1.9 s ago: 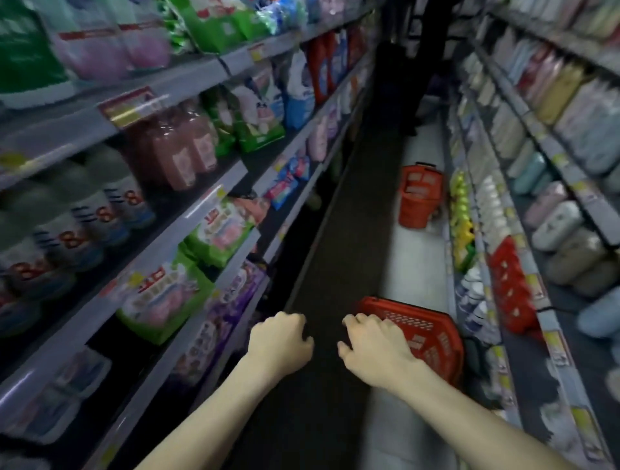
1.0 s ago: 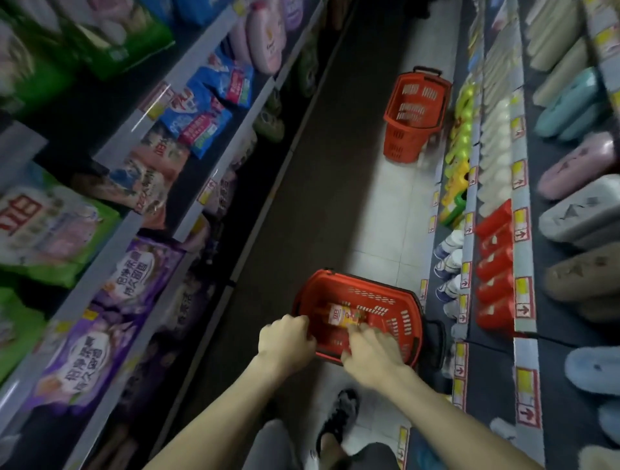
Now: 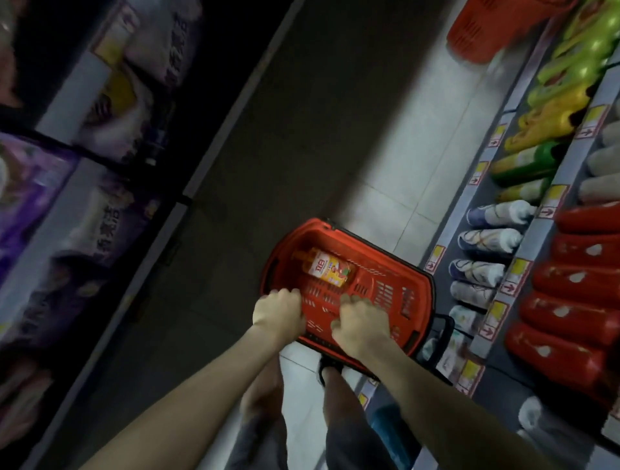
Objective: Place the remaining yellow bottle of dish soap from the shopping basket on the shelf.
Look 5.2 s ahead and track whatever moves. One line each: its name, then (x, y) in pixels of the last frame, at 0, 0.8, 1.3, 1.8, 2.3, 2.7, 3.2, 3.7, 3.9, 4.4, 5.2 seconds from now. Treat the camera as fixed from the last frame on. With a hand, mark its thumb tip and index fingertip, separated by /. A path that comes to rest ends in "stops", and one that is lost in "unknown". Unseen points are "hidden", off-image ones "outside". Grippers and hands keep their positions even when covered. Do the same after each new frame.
yellow pump bottle of dish soap: (329, 268) (328, 267) (329, 264) (332, 277) (352, 287) (389, 294) (397, 363) hidden hidden hidden hidden
left hand: (298, 309)/(293, 297) (320, 272)/(310, 257) (319, 269)/(313, 253) (320, 284)/(311, 254) (334, 304)/(319, 256) (371, 322)/(328, 253) outside/(176, 411) unknown
right hand: (337, 318)/(344, 304) (340, 290)/(345, 284) (333, 282)/(333, 279) (338, 297)/(341, 288) (368, 316)/(387, 299) (436, 341)/(461, 320) outside/(543, 308) unknown

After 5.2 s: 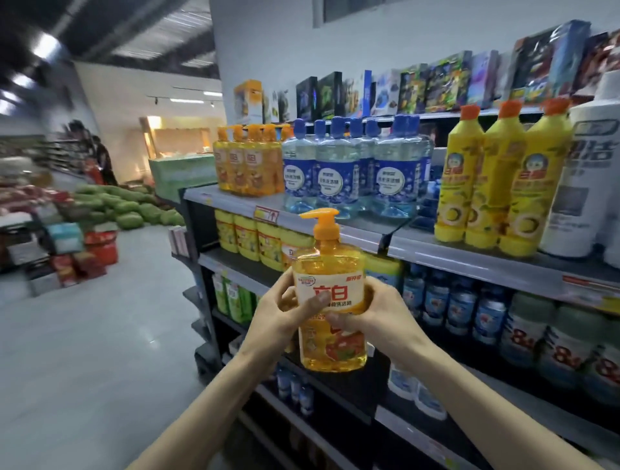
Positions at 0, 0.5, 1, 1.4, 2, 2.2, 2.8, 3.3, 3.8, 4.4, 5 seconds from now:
yellow pump bottle of dish soap: (330, 303) (271, 250) (180, 214) (168, 191) (192, 155) (197, 156) (200, 163) (207, 166) (215, 166) stops
left hand: (325, 298)/(319, 271) (262, 240)/(252, 221) (161, 206)/(154, 187) (146, 185)/(144, 168) (176, 151)/(175, 138) (182, 153)/(183, 141) (184, 153)/(190, 143) (187, 160)/(193, 144) (199, 165)/(206, 157) (195, 177)/(193, 181) (232, 178)/(231, 171)
right hand: (325, 319)/(338, 290) (267, 258)/(276, 237) (172, 220)/(184, 203) (154, 197)/(170, 181) (181, 163)/(193, 147) (186, 163)/(198, 147) (189, 165)/(192, 154) (196, 165)/(208, 158) (202, 169)/(214, 165) (204, 176)/(221, 171) (245, 179)/(256, 185)

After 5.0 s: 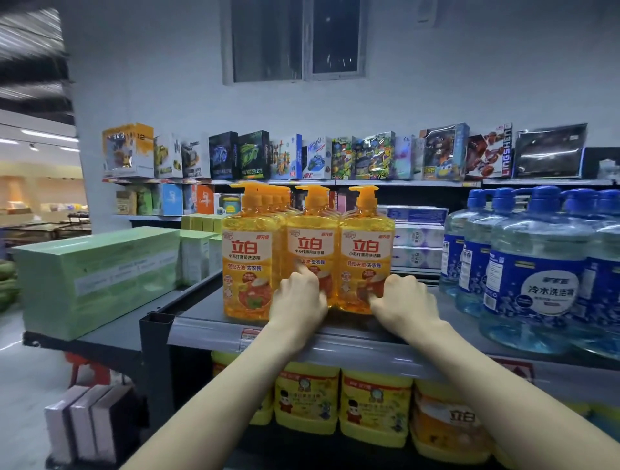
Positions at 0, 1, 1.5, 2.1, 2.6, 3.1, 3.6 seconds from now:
left hand: (318, 287)/(304, 272) (411, 323)/(393, 285) (548, 339)/(501, 310) (566, 331)/(522, 300) (573, 336)/(519, 297) (566, 339)/(516, 306) (580, 339)/(516, 307)
right hand: (362, 288)/(381, 297) (433, 318)/(446, 304) outside outside outside outside outside

